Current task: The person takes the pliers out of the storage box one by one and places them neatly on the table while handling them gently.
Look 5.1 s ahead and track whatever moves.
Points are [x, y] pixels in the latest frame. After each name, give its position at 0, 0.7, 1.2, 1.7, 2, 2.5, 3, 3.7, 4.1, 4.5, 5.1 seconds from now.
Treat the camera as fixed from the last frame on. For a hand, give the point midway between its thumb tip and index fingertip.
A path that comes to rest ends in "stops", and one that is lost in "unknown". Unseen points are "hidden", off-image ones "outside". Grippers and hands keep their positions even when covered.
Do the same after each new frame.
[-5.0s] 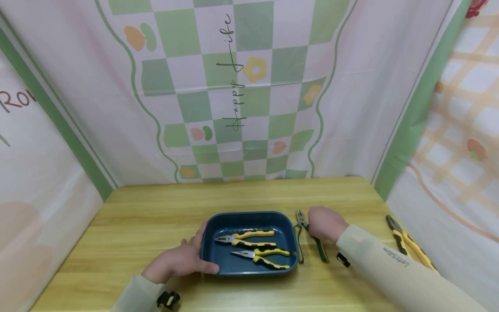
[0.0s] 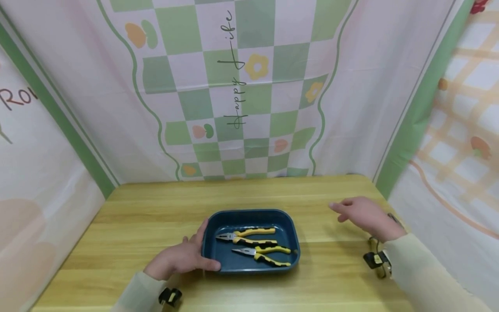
yellow and black needle-nose pliers: [262, 254] [262, 254] [262, 254] [262, 254] [262, 254] [261, 253] [260, 255] [254, 243] [254, 235] [269, 206] [301, 184]
right hand: [343, 207] [301, 200] [284, 216] [285, 237] [283, 248] [284, 250] [283, 251] [282, 243] [285, 233] [301, 210] [332, 194]

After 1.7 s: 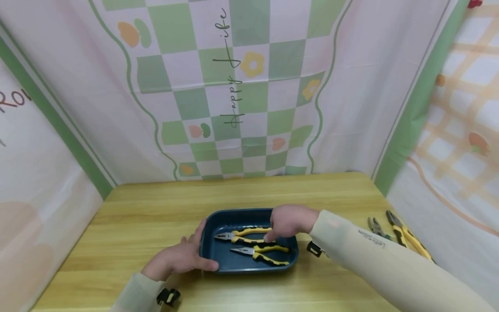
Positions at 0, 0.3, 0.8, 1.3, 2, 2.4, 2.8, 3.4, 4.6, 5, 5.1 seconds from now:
yellow and black needle-nose pliers: [260, 253] [260, 253] [260, 253] [258, 255] [252, 242] [252, 235] [267, 206] [299, 183] [331, 232] stops
right hand: [283, 236] [281, 247] [282, 249] [282, 250] [280, 242] [283, 232] [299, 209] [330, 193] [358, 228] unknown

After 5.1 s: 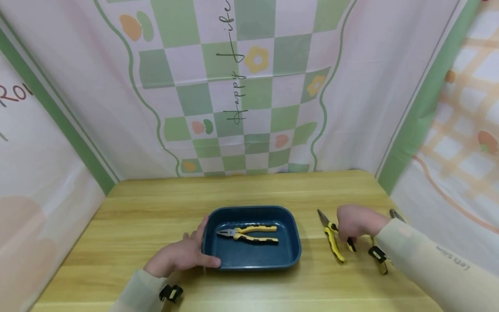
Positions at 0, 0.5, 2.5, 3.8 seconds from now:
green-handled pliers: [383, 249] hidden hidden [384, 227]
yellow and black needle-nose pliers: [335, 232] [336, 234] [349, 242] [349, 242]

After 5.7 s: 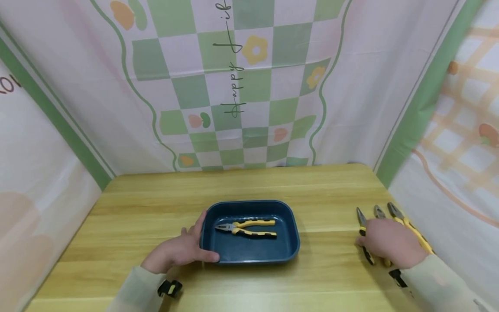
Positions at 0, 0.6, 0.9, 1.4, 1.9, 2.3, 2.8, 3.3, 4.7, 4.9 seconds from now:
yellow and black combination pliers: [244, 228] [244, 228] [244, 228] [244, 228] [244, 229] [243, 229] [243, 230] [242, 232] [248, 219] [253, 213]
right hand: [374, 247] [310, 199] [280, 215] [269, 226] [267, 232] [267, 235] [266, 236] [268, 235] [279, 221] [285, 217]

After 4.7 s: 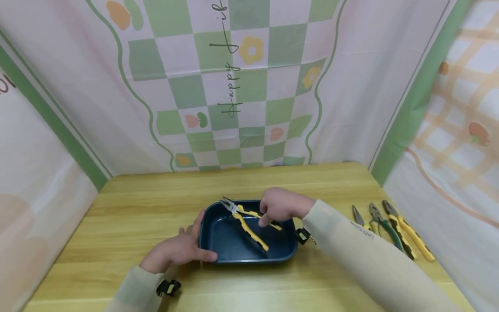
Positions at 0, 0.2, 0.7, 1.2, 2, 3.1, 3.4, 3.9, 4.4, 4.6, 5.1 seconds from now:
yellow and black combination pliers: [246, 218] [250, 212] [273, 181] [299, 189] [301, 216] [306, 222] [319, 226] [334, 227] [340, 228] stops
right hand: [276, 219] [282, 215] [301, 197] [325, 201] [325, 227] [310, 222] [320, 225] [335, 228] [341, 228] stops

